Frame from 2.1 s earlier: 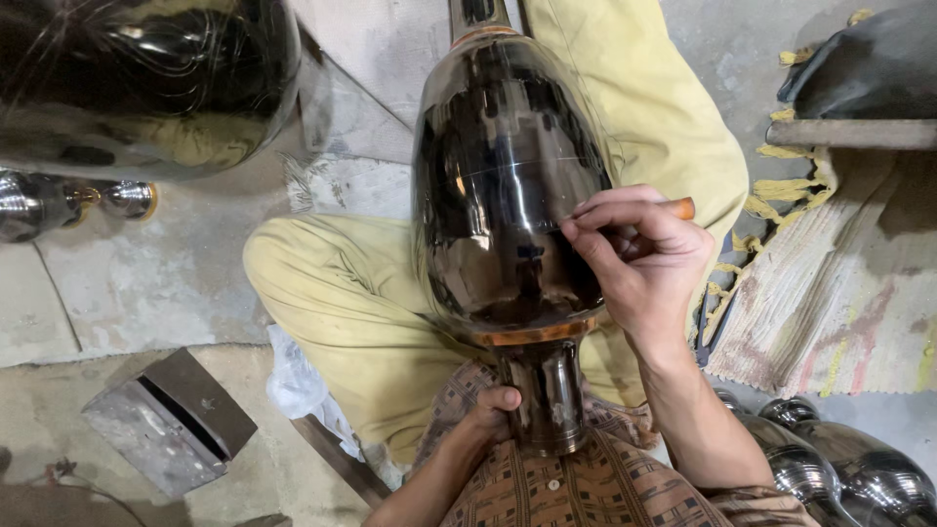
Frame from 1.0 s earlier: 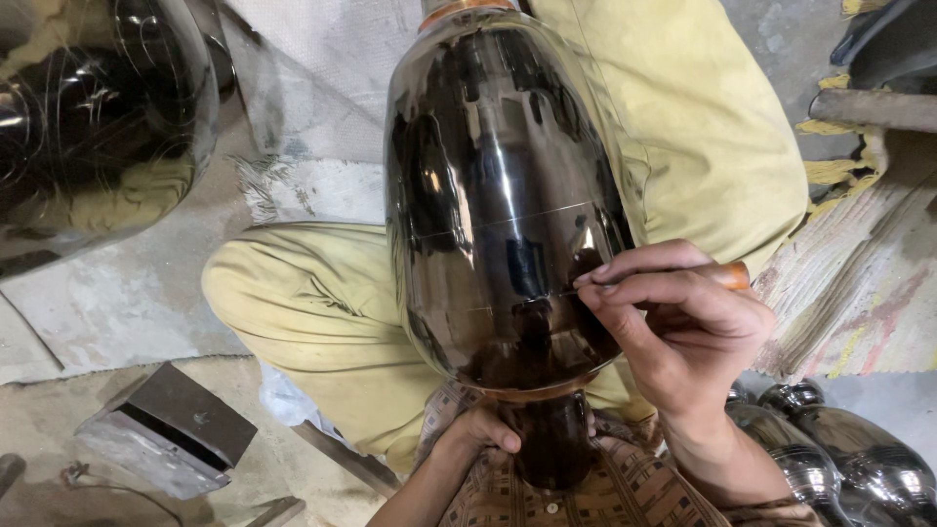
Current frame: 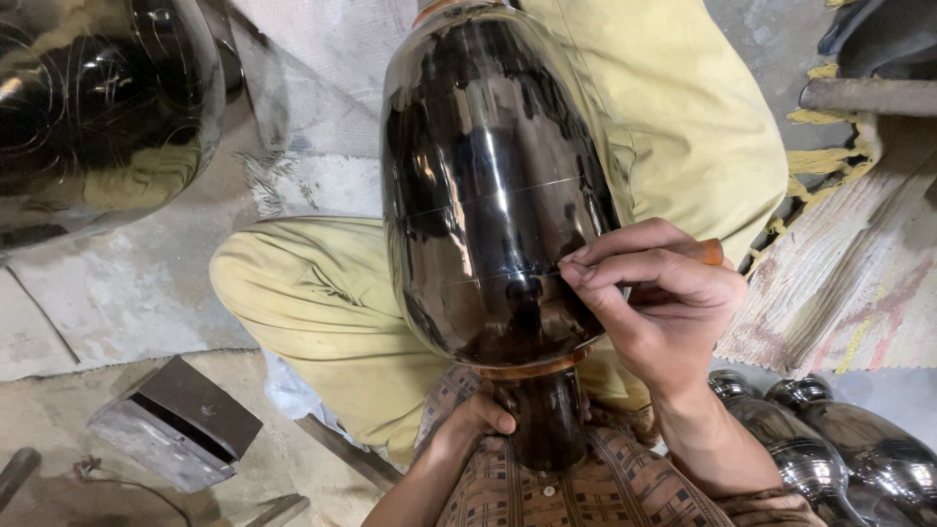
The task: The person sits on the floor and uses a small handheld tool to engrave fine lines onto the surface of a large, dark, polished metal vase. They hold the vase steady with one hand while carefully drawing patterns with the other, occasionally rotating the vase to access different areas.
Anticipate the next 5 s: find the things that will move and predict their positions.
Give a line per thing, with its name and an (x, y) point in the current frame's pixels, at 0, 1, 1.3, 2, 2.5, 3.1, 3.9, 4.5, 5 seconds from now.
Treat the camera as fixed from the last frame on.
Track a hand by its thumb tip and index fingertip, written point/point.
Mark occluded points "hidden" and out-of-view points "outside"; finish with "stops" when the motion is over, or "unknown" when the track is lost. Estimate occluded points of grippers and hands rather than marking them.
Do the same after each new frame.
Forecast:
orange-handled engraving tool: (638, 261) (633, 254) (631, 261) (631, 283) (631, 294) (653, 282) (677, 280) (619, 237) (622, 227)
left hand: (510, 426)/(575, 369) (506, 410)/(570, 368) (506, 408)/(570, 364) (506, 401)/(569, 363) (506, 399)/(569, 361) (499, 395)/(564, 356) (515, 402)/(567, 360) (490, 409)/(570, 349) (502, 409)/(575, 371)
right hand: (571, 269)/(585, 274) (572, 263)/(579, 269) (569, 266)/(579, 279) (572, 287)/(582, 301) (586, 303)/(583, 315) (604, 289)/(619, 300) (634, 290)/(652, 292) (562, 249)/(575, 237) (555, 236)/(569, 226)

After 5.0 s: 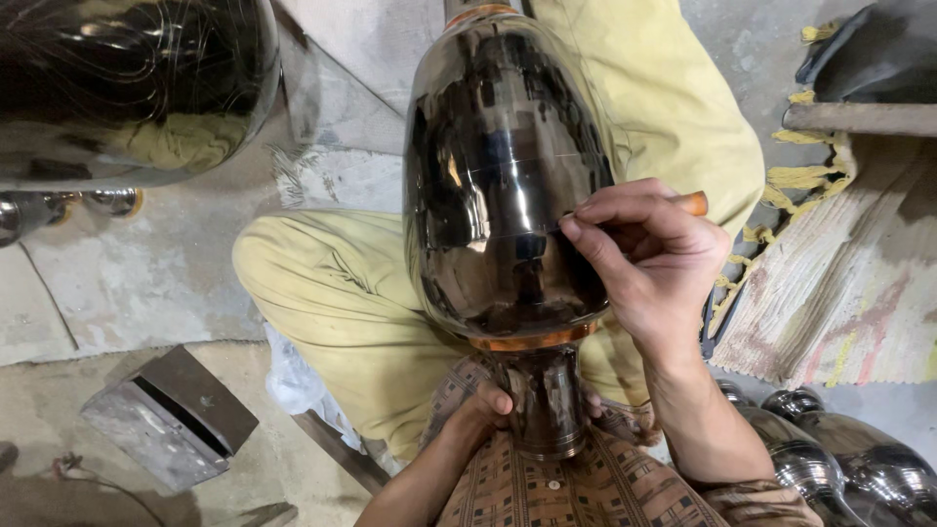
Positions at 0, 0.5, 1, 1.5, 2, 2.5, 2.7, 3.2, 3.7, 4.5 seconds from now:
orange-handled engraving tool: (635, 214) (634, 217) (634, 219) (631, 225) (626, 227) (625, 237) (624, 233) (621, 241) (622, 256) (623, 274)
left hand: (509, 404)/(580, 371) (504, 408)/(581, 376) (508, 405)/(582, 372) (506, 402)/(581, 372) (503, 397)/(576, 371) (502, 393)/(574, 369) stops
right hand: (573, 223)/(587, 212) (571, 222)/(581, 223) (571, 224)/(581, 226) (571, 228)/(579, 231) (569, 236)/(574, 234) (569, 243)/(574, 249) (568, 233)/(573, 240) (567, 244)/(570, 252) (570, 261)/(572, 270) (582, 287)/(576, 292)

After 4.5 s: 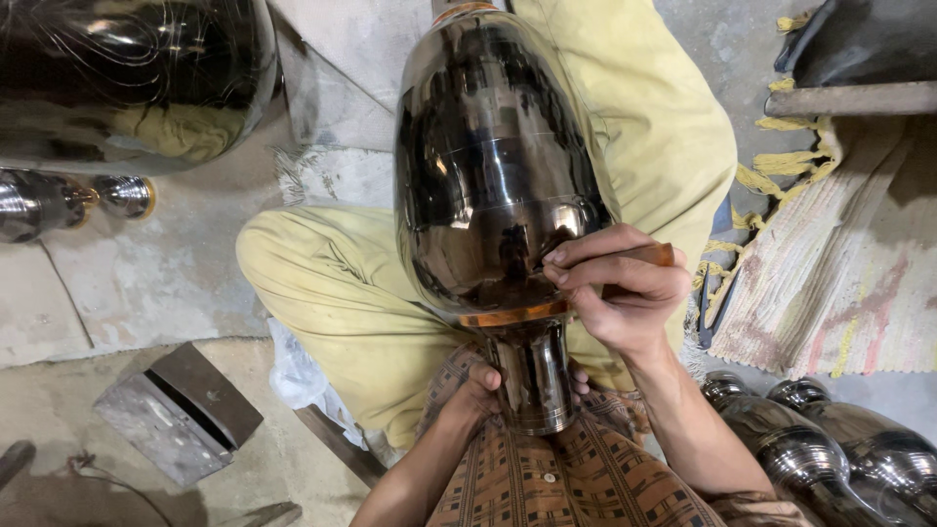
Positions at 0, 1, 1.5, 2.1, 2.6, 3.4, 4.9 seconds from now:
orange-handled engraving tool: (611, 261) (637, 215) (620, 202) (623, 196) (624, 198) (623, 200) (619, 215)
left hand: (495, 380)/(570, 356) (510, 385)/(574, 356) (514, 387)/(571, 348) (512, 391)/(573, 354) (511, 389)/(573, 357) (511, 387)/(569, 353) (506, 375)/(567, 346)
right hand: (571, 274)/(565, 279) (586, 227)/(601, 224) (565, 216)/(577, 209) (566, 210)/(579, 202) (567, 208)/(574, 206) (568, 210)/(572, 213) (565, 225)/(570, 234)

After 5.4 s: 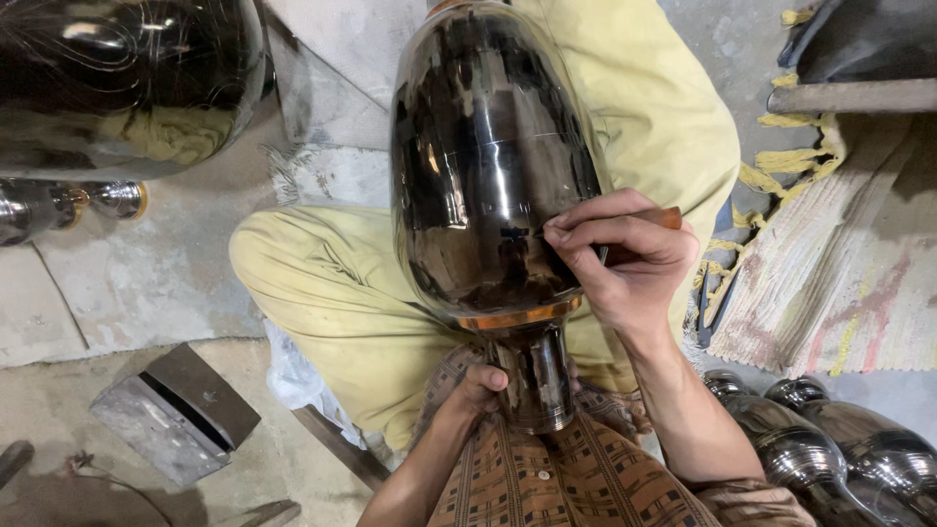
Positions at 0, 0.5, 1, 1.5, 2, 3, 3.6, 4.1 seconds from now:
orange-handled engraving tool: (613, 225) (615, 235) (616, 248) (616, 257) (651, 242) (629, 205) (642, 205) (622, 203)
left hand: (505, 379)/(564, 348) (502, 377)/(562, 346) (503, 375)/(562, 346) (502, 373)/(561, 342) (521, 371)/(502, 327) (491, 393)/(561, 353) (506, 391)/(530, 356) (519, 386)/(545, 348)
right hand: (557, 231)/(563, 239) (563, 241)/(566, 252) (567, 256)/(569, 266) (573, 262)/(571, 273) (605, 240)/(614, 256) (581, 225)/(598, 213) (588, 219)/(605, 213) (562, 214)/(574, 209)

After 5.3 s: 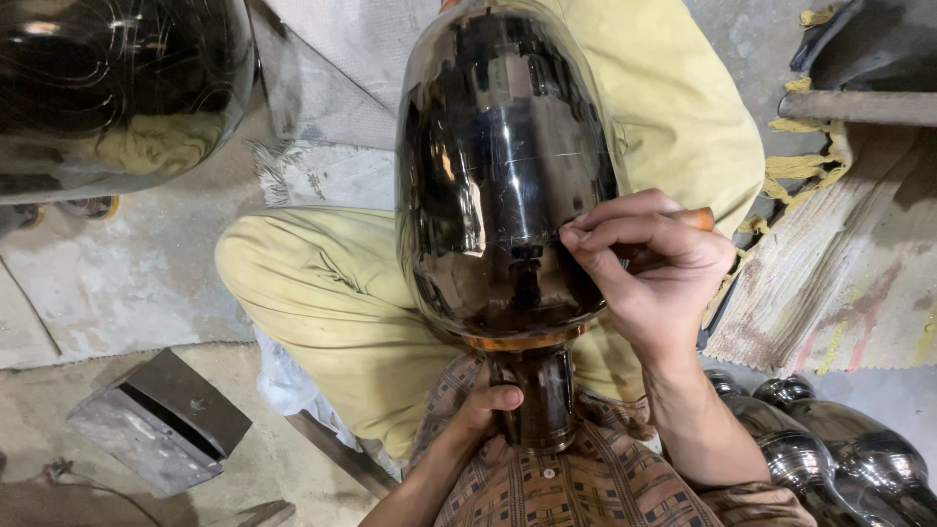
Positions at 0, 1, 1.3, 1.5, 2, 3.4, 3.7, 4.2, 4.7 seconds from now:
large dark polished vase with orange bands: (508, 184) (508, 181) (508, 178) (509, 178) (510, 176) (510, 166) (498, 163) (501, 175) (500, 175)
orange-handled engraving tool: (637, 228) (636, 235) (637, 240) (637, 245) (636, 253) (659, 265) (713, 245) (654, 230) (626, 204)
left hand: (518, 394)/(541, 348) (518, 390)/(554, 349) (516, 387)/(548, 346) (516, 385)/(546, 346) (518, 381)/(555, 345) (511, 367)/(519, 327) (513, 379)/(519, 328) (501, 378)/(565, 346) (506, 383)/(569, 351)
right hand: (578, 229)/(585, 237) (576, 238)/(583, 246) (577, 241)/(584, 250) (575, 249)/(583, 255) (580, 258)/(583, 265) (616, 264)/(618, 279) (660, 248)/(685, 245) (598, 243)/(617, 239) (568, 217)/(578, 211)

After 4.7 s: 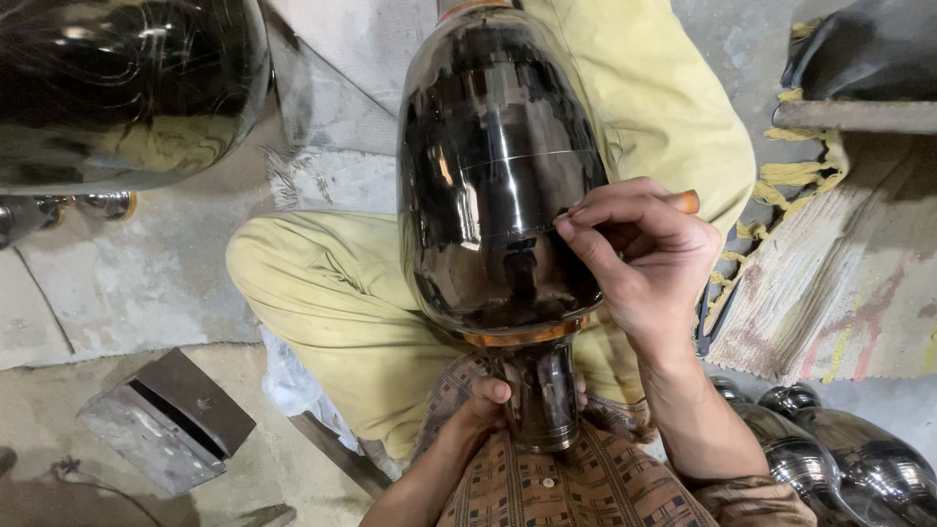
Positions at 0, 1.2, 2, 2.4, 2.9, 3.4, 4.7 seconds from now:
orange-handled engraving tool: (627, 214) (630, 215) (630, 218) (626, 221) (628, 229) (628, 241) (627, 271)
right hand: (570, 226)/(580, 220) (569, 224)/(579, 226) (570, 222)/(577, 225) (566, 227)/(575, 229) (568, 235)/(577, 244) (572, 247)/(578, 255) (578, 279)/(580, 287)

